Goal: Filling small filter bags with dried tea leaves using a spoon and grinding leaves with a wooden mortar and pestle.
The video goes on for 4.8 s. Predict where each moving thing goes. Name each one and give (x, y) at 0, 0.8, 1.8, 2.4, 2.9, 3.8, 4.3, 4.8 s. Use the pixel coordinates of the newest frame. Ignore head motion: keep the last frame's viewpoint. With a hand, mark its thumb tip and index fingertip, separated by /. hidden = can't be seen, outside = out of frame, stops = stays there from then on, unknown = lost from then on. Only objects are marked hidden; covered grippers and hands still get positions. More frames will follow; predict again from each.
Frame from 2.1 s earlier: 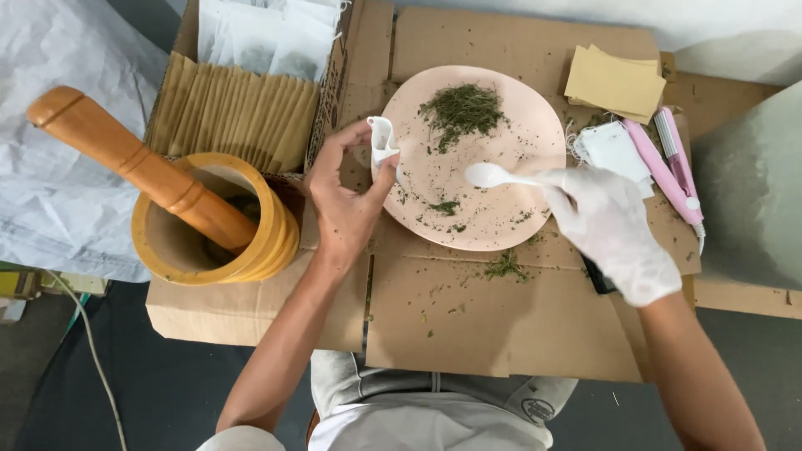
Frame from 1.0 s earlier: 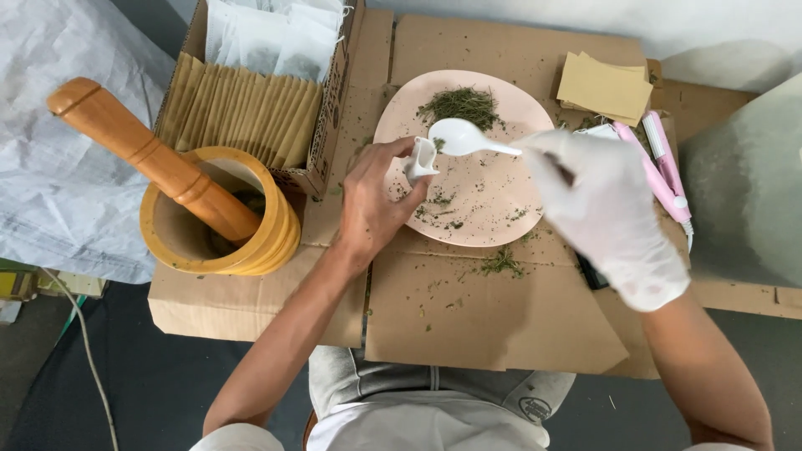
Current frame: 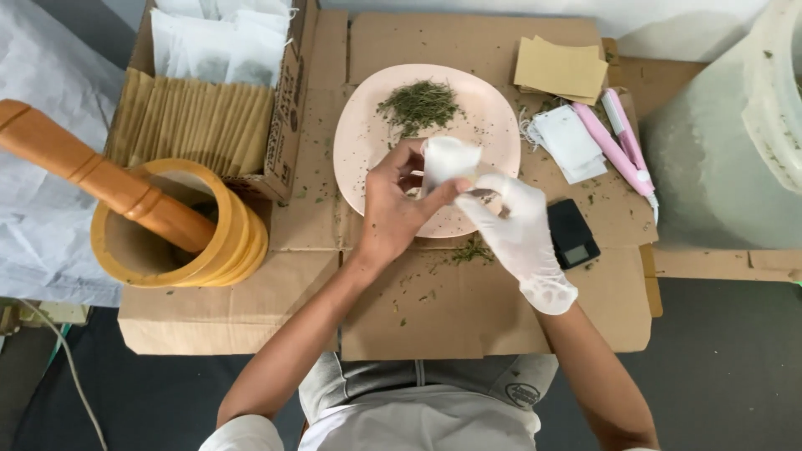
small white filter bag: (450, 167) (563, 194) (588, 214) (591, 213) (595, 187) stops
white plastic spoon: (430, 165) (399, 169) stops
left hand: (466, 186)/(443, 150) (541, 207)/(535, 205) (571, 189)/(566, 192) (580, 199)/(570, 194) (574, 179)/(577, 178) (572, 173)/(568, 172) stops
right hand: (452, 197)/(464, 194) (581, 207)/(589, 197) (627, 225)/(641, 207) (630, 227)/(637, 209) (581, 251)/(621, 227) (563, 250)/(622, 234) (560, 251)/(622, 228) (557, 251)/(619, 228)

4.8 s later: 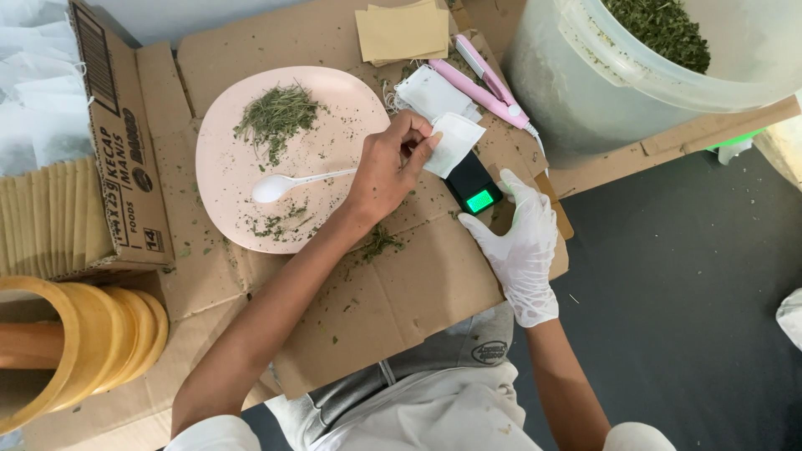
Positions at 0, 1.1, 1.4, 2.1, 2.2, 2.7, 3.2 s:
small white filter bag: (452, 144) (483, 164) (478, 169) (478, 169) (478, 169) (472, 170) (406, 153)
left hand: (431, 140)/(428, 139) (475, 146)/(479, 146) (462, 136)/(461, 131) (452, 137)/(453, 132) (452, 137)/(453, 133) (434, 143)/(438, 137) (325, 154)/(322, 122)
right hand: (455, 215)/(502, 172) (501, 158)/(518, 131) (532, 149)/(543, 128) (538, 152)/(543, 133) (537, 151)/(542, 134) (508, 157)/(519, 158) (433, 130)/(438, 124)

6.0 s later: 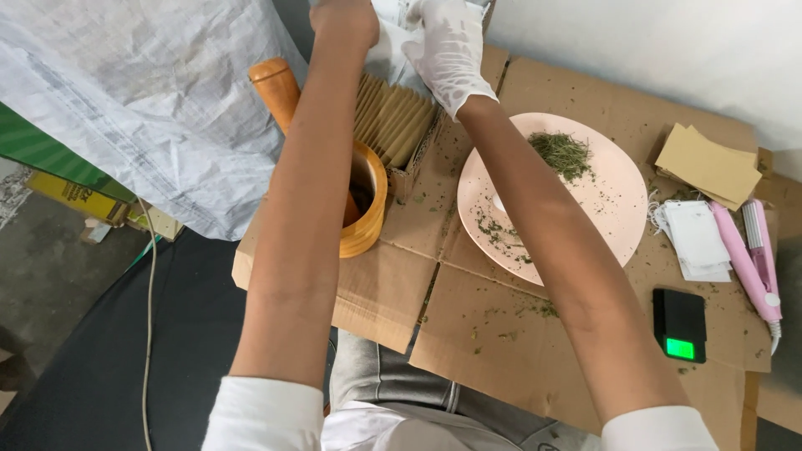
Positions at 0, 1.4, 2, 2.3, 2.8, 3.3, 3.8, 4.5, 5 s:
pale pink plate: (553, 200) (553, 200) (553, 200) (554, 197) (577, 124) (576, 111) stops
wooden mortar: (351, 200) (351, 200) (351, 200) (351, 200) (351, 200) (351, 200) (351, 200) (333, 197) (353, 209)
wooden pestle: (286, 110) (286, 110) (286, 110) (286, 110) (286, 110) (286, 110) (286, 110) (310, 135) (332, 149)
right hand: (409, 43)/(417, 22) (521, 47)/(519, 57) (542, 273)/(567, 252) (553, 284)/(564, 269) (569, 211)/(580, 203) (569, 189)/(585, 175) (450, 193)/(452, 154) (345, 163)/(335, 130) (384, 179)/(361, 147)

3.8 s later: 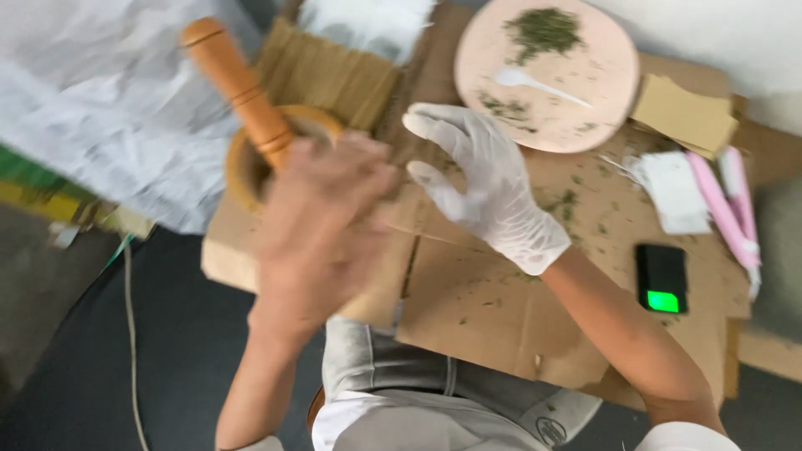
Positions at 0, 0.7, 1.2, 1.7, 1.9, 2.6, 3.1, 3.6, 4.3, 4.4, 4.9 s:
wooden mortar: (283, 160) (283, 184) (310, 194) (507, 220) (586, 235) (555, 181) stops
wooden pestle: (244, 98) (261, 111) (286, 125) (514, 164) (610, 179) (580, 114) (590, 117) stops
left hand: (381, 198)/(376, 196) (214, 182)/(214, 136) (244, 202)/(242, 146) (464, 206)/(483, 160) (551, 208)/(574, 162) (525, 150)/(544, 107) (767, 256)/outside outside outside outside outside
right hand: (415, 160)/(414, 118) (298, 135)/(288, 101) (344, 151)/(316, 118) (560, 203)/(551, 159) (648, 228)/(655, 186) (620, 166)/(620, 125) outside outside outside outside outside

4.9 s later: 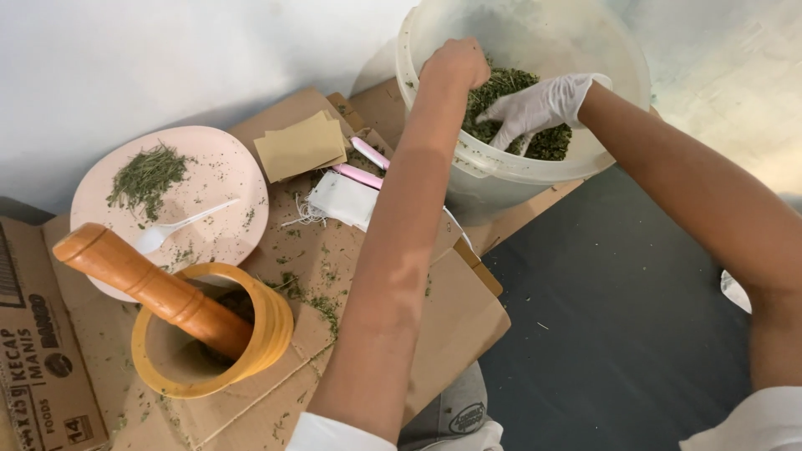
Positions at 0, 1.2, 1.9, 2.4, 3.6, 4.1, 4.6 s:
wooden pestle: (154, 292) (154, 292) (154, 292) (154, 292) (144, 292) (75, 351) (90, 344)
handful of dried tea leaves: hidden (530, 30) (528, 27) (450, 53) (214, 262) (205, 278) (198, 318)
left hand: (467, 72)/(469, 74) outside outside/(509, 21) (400, 8)/(407, 12) (118, 288)/(126, 267) (76, 355)/(35, 351) (92, 346)/(46, 335)
right hand: (491, 153)/(475, 115) (523, 41)/(511, 34) (516, 21)/(508, 20) (295, 105)/(304, 82) (182, 298)/(167, 279) (168, 323)/(166, 304) (168, 329)/(205, 312)

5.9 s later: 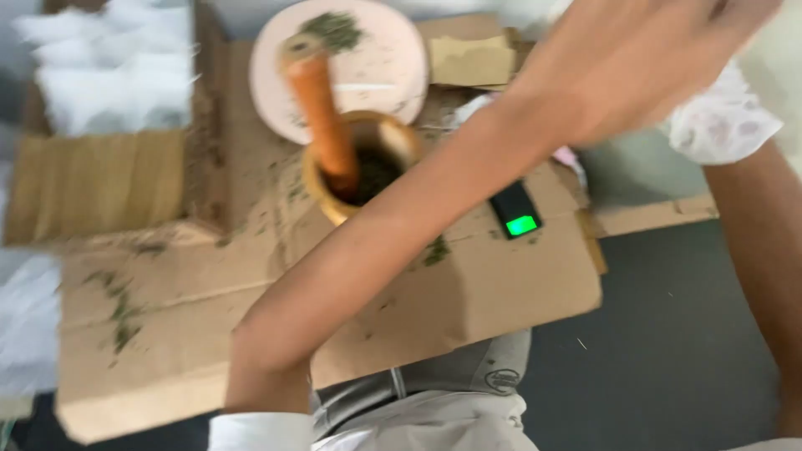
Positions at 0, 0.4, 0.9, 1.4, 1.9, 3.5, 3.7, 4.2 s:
wooden pestle: (323, 115) (323, 115) (323, 115) (323, 115) (323, 115) (323, 115) (323, 115) (315, 130)
handful of dried tea leaves: hidden hidden hidden hidden hidden (667, 7) (508, 51) (359, 156)
right hand: (486, 126)/(471, 111) (626, 159)/(609, 147) (654, 148)/(627, 158) (671, 164)/(631, 158) (669, 165)/(636, 149) outside (488, 63)/(449, 28) (353, 176)/(363, 146)

